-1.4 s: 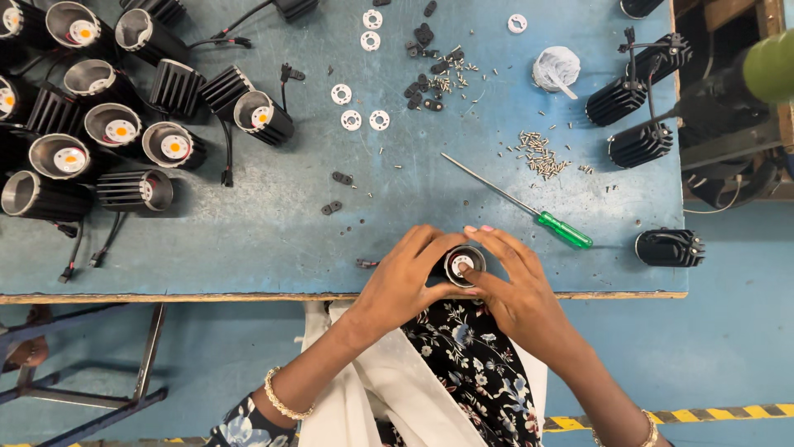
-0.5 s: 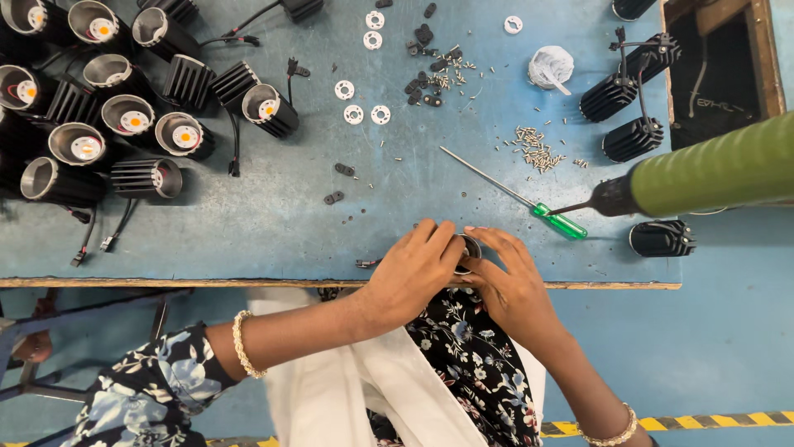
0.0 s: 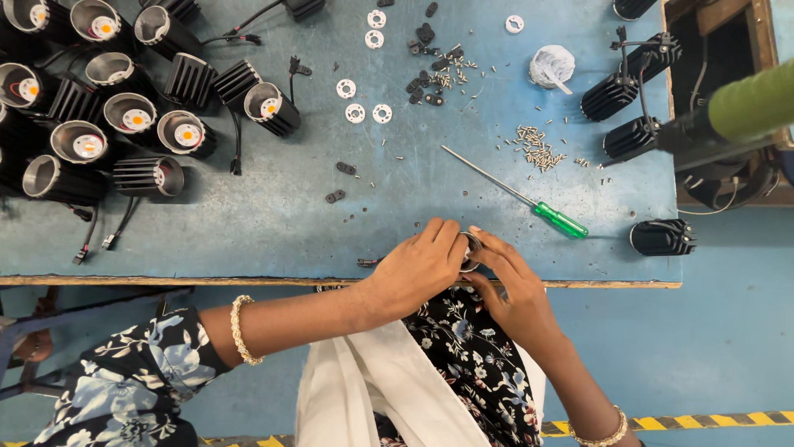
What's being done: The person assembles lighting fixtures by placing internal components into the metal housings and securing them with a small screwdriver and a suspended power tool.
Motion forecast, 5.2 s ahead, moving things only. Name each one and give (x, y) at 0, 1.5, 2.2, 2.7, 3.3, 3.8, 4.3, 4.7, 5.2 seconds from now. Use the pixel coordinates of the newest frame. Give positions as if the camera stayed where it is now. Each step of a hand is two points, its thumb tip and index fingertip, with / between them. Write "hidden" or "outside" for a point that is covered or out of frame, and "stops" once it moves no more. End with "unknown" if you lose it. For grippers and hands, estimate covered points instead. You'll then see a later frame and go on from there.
green electric screwdriver: (744, 109) (744, 109) (744, 109) (744, 109) (744, 109) (717, 162) (690, 185) (683, 182) (685, 181)
right hand: (469, 277)/(472, 253) (483, 259)/(466, 244) (480, 259)/(469, 243) (480, 262)/(472, 248) (703, 195)/(701, 178) outside/(670, 153) (756, 266)/(603, 172) (730, 269)/(595, 172) (722, 265)/(587, 172)

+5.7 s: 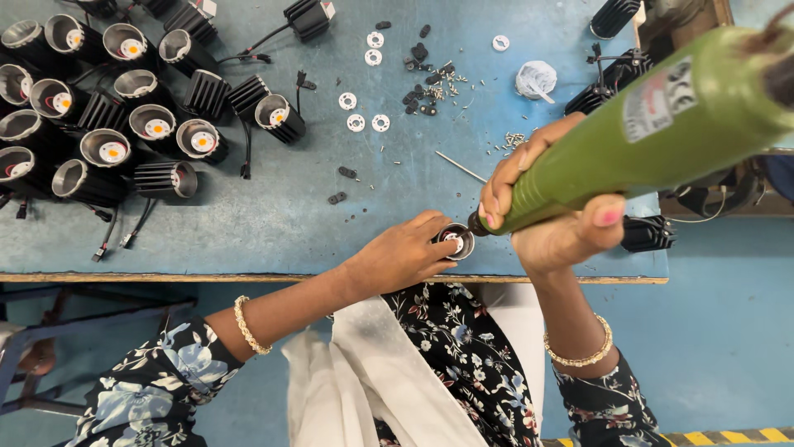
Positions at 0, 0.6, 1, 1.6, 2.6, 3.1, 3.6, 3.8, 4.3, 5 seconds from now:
green electric screwdriver: (620, 143) (605, 132) (605, 129) (679, 125) (664, 137) (670, 134) (696, 108) (707, 123) (678, 204) (624, 196)
left hand: (452, 268)/(452, 249) (451, 268)/(450, 249) (452, 266)/(451, 247) (453, 264)/(447, 228) (453, 264)/(450, 238) (455, 263)/(449, 234) (454, 277)/(460, 211) (461, 281)/(456, 216) (455, 272)/(455, 242) (450, 270)/(454, 247)
right hand: (622, 209)/(538, 165) (605, 198)/(524, 157) (607, 193)/(522, 154) (756, 183)/(595, 138) (728, 195)/(586, 146) (711, 201)/(577, 150) outside/(647, 126) outside/(709, 112) (782, 241)/(705, 191) (756, 267)/(603, 206)

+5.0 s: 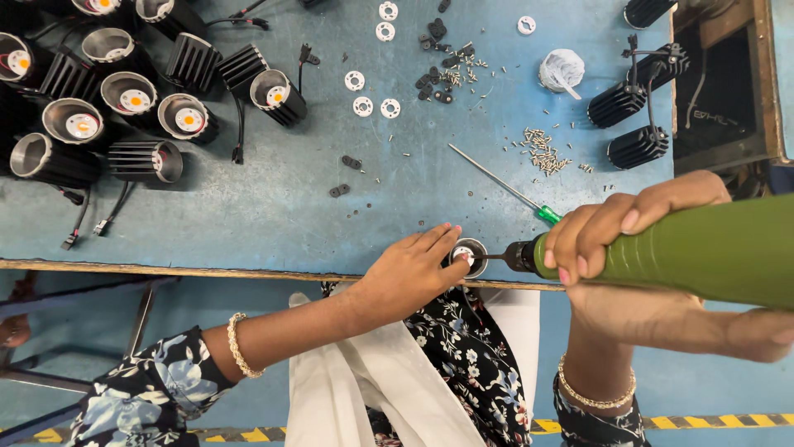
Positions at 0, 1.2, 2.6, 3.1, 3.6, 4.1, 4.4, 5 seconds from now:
green electric screwdriver: (682, 252) (694, 247) (694, 185) (683, 188) (658, 191) (682, 192) (655, 171) (659, 158)
right hand: outside/(638, 243) (749, 341)/(590, 225) (733, 304)/(574, 210) (729, 310)/(571, 214) (711, 302)/(564, 212) (716, 318)/(568, 214) (699, 279)/(553, 203) (710, 250)/(562, 194)

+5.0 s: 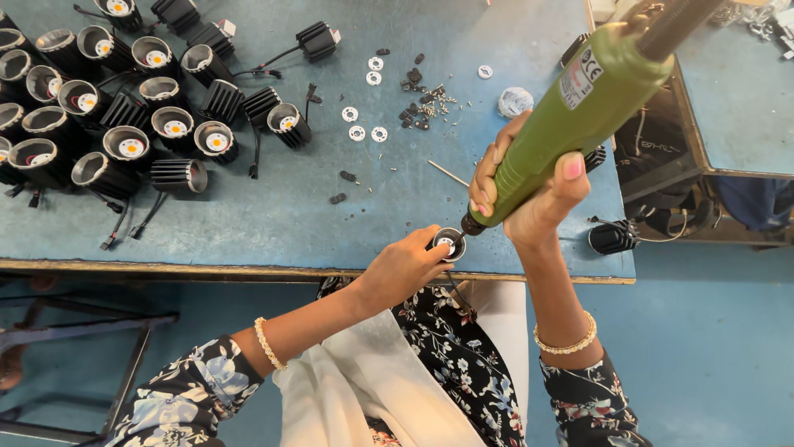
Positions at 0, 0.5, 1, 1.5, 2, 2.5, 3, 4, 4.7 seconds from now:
black cylindrical lamp housing: (447, 245) (448, 245) (446, 246) (445, 245) (444, 247) (444, 252) (450, 258) stops
green electric screwdriver: (564, 129) (559, 135) (557, 143) (648, 124) (654, 134) (650, 143) (632, 126) stops
white plastic ring: (445, 246) (446, 246) (445, 247) (445, 246) (445, 247) (446, 251) (453, 258) stops
left hand: (449, 269)/(442, 250) (449, 269)/(443, 250) (450, 269)/(443, 253) (448, 268)/(444, 249) (451, 269)/(443, 224) (448, 269)/(446, 232) (453, 278)/(454, 240) stops
right hand: (584, 159)/(508, 160) (574, 175)/(505, 164) (579, 183)/(508, 165) (692, 171)/(569, 155) (733, 158)/(605, 157) (691, 135)/(652, 130) (469, 289)/(468, 256) (467, 280)/(458, 270) (484, 276)/(456, 259)

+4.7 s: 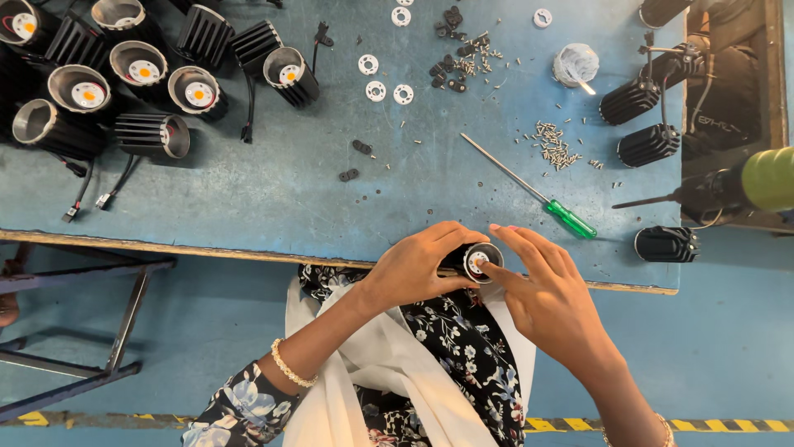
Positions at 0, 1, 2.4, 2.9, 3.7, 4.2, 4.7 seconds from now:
left hand: (476, 287)/(483, 239) (479, 289)/(474, 242) (478, 289)/(469, 250) (477, 288)/(468, 245) stops
right hand: (512, 285)/(481, 262) (502, 277)/(500, 261) (489, 301)/(483, 284) (494, 275)/(494, 265) (485, 263)/(485, 258) (499, 260)/(499, 254) (514, 237)/(508, 223)

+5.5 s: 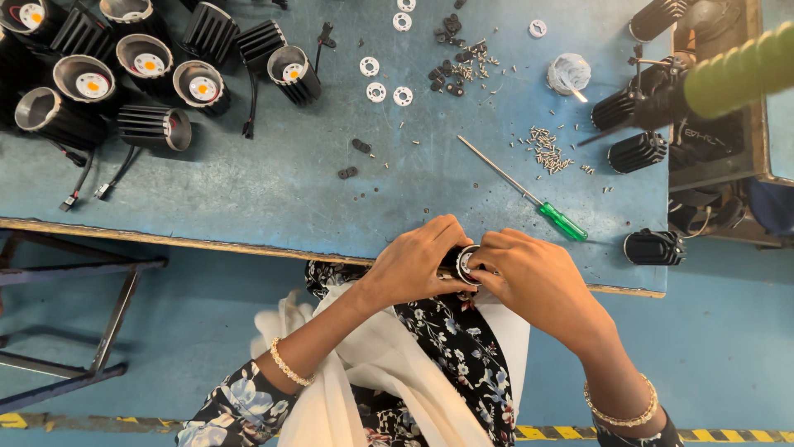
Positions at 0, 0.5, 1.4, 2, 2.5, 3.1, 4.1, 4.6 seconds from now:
white plastic ring: (469, 262) (469, 261) (515, 212) (512, 212) (512, 212) (503, 204) stops
right hand: (477, 278)/(472, 267) (475, 273)/(477, 265) (529, 219)/(526, 222) (526, 217)/(522, 221) (529, 217)/(524, 221) (521, 221)/(529, 205) (524, 234)/(527, 211) (514, 213)/(516, 203)

